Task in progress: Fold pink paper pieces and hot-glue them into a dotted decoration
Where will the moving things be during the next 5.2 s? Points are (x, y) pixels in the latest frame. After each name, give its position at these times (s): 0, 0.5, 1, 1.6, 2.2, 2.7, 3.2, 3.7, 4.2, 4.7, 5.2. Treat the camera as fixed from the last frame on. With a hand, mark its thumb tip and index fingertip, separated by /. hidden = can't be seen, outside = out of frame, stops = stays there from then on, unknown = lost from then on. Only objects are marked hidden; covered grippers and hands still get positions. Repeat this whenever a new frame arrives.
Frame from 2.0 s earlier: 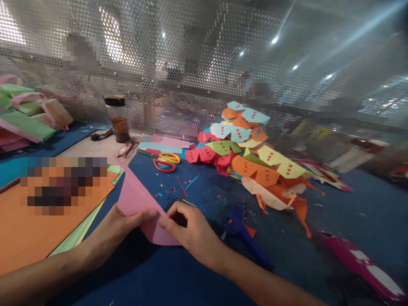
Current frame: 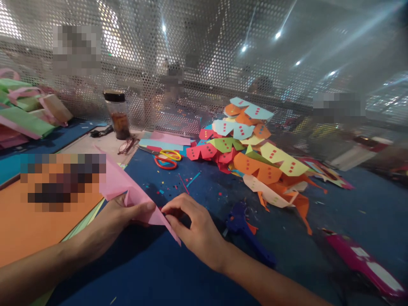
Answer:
left hand: (156, 202)/(146, 218) (159, 205)/(149, 219) (162, 217)/(150, 221) (159, 220)/(154, 218) (161, 219)/(159, 216) (164, 222)/(161, 215) (164, 222)/(158, 221) (164, 219)/(159, 222) (163, 216)/(158, 220) (164, 212)/(161, 217) (162, 213)/(158, 219)
right hand: (168, 215)/(162, 214) (165, 222)/(159, 219) (163, 223)/(161, 224) (156, 229)/(161, 227) (160, 227)/(165, 229) (162, 227)/(165, 228) (161, 229)/(165, 229) (160, 230)/(164, 230) (156, 226)/(159, 226) (159, 220)/(161, 230) (157, 226)/(159, 228)

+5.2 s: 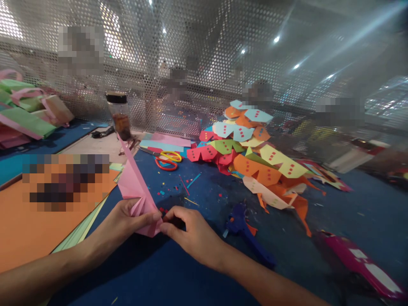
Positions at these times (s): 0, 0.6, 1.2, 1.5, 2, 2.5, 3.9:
left hand: (163, 214)/(159, 220) (164, 215)/(158, 222) (167, 221)/(160, 217) (167, 221)/(162, 215) (168, 219)/(163, 216) (167, 221)/(166, 216) (164, 225)/(162, 216)

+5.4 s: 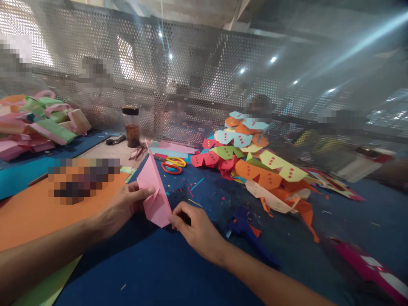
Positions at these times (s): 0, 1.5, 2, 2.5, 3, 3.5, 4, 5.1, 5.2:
folded pink paper: (154, 192) (148, 197) (147, 201) (147, 208) (150, 236) (154, 256) (153, 251) (152, 255) (154, 255)
left hand: (156, 189)/(160, 190) (151, 180)/(152, 182) (149, 179)/(153, 180) (152, 183)/(144, 195) (162, 204)/(159, 212) (178, 222)/(171, 227) (179, 212)/(174, 221) (168, 212)/(168, 218) (166, 207)/(167, 213)
right hand: (169, 216)/(172, 223) (167, 226)/(170, 230) (167, 230)/(170, 234) (164, 239)/(169, 243) (164, 220)/(167, 224) (171, 207)/(171, 210) (174, 206)/(173, 207) (173, 215)/(164, 211) (174, 214)/(166, 210)

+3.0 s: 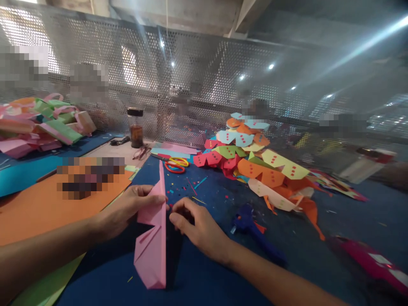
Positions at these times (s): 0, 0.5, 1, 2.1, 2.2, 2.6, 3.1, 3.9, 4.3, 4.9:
folded pink paper: (155, 229) (160, 248) (159, 243) (158, 248) (160, 248) (161, 247) (160, 244) (143, 251) (145, 252) (155, 246)
left hand: (166, 198)/(163, 207) (183, 215)/(176, 221) (184, 206)/(178, 216) (173, 205)/(172, 212) (171, 201)/(172, 208) (179, 204)/(171, 212) (177, 206)/(175, 212) (174, 211)/(172, 217) unknown
right hand: (169, 214)/(171, 218) (176, 201)/(176, 204) (179, 201)/(177, 202) (178, 209)/(169, 206) (178, 208)/(170, 204) (177, 208)/(172, 204) (179, 203)/(178, 202) (177, 209)/(169, 210) (178, 208)/(171, 208) (175, 203)/(178, 208)

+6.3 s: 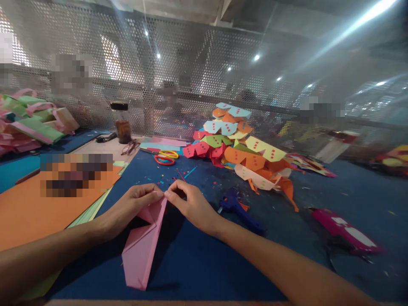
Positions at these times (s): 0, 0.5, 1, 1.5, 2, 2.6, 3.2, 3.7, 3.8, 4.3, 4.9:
folded pink paper: (146, 234) (146, 234) (145, 235) (142, 236) (142, 236) (142, 235) (139, 235) (143, 219) stops
left hand: (166, 191)/(157, 204) (162, 185)/(157, 199) (167, 191)/(156, 205) (165, 191)/(153, 205) (166, 191)/(153, 206) (165, 187)/(151, 204) (165, 189)/(154, 205) (169, 211)/(163, 206) (168, 213)/(163, 209) (169, 212)/(162, 213) (169, 214)/(163, 215)
right hand: (165, 192)/(168, 199) (166, 191)/(170, 199) (167, 191)/(170, 199) (165, 193)/(168, 201) (165, 194)/(169, 202) (165, 195)/(169, 204) (157, 199)/(166, 204) (162, 189)/(169, 196) (162, 189)/(169, 196) (162, 188)/(168, 200) (165, 188)/(173, 202)

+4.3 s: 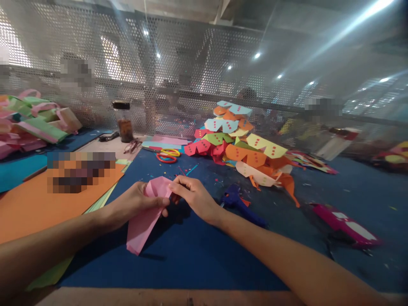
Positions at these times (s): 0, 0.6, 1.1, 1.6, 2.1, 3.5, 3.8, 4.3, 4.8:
folded pink paper: (148, 213) (148, 215) (148, 220) (148, 225) (151, 217) (147, 187) (146, 185) (145, 183) (148, 182)
left hand: (173, 207)/(166, 208) (173, 209)/(167, 210) (174, 214)/(167, 219) (176, 216)/(168, 224) (175, 211)/(170, 209) (165, 180)/(163, 190) (161, 176)/(161, 185) (159, 174)/(161, 183) (161, 176)/(164, 181)
right hand: (166, 183)/(172, 195) (169, 183)/(176, 197) (169, 185)/(175, 197) (168, 185)/(172, 195) (167, 180)/(177, 196) (163, 192)/(167, 193) (153, 218)/(158, 212) (156, 209)/(159, 209) (159, 207)/(166, 203)

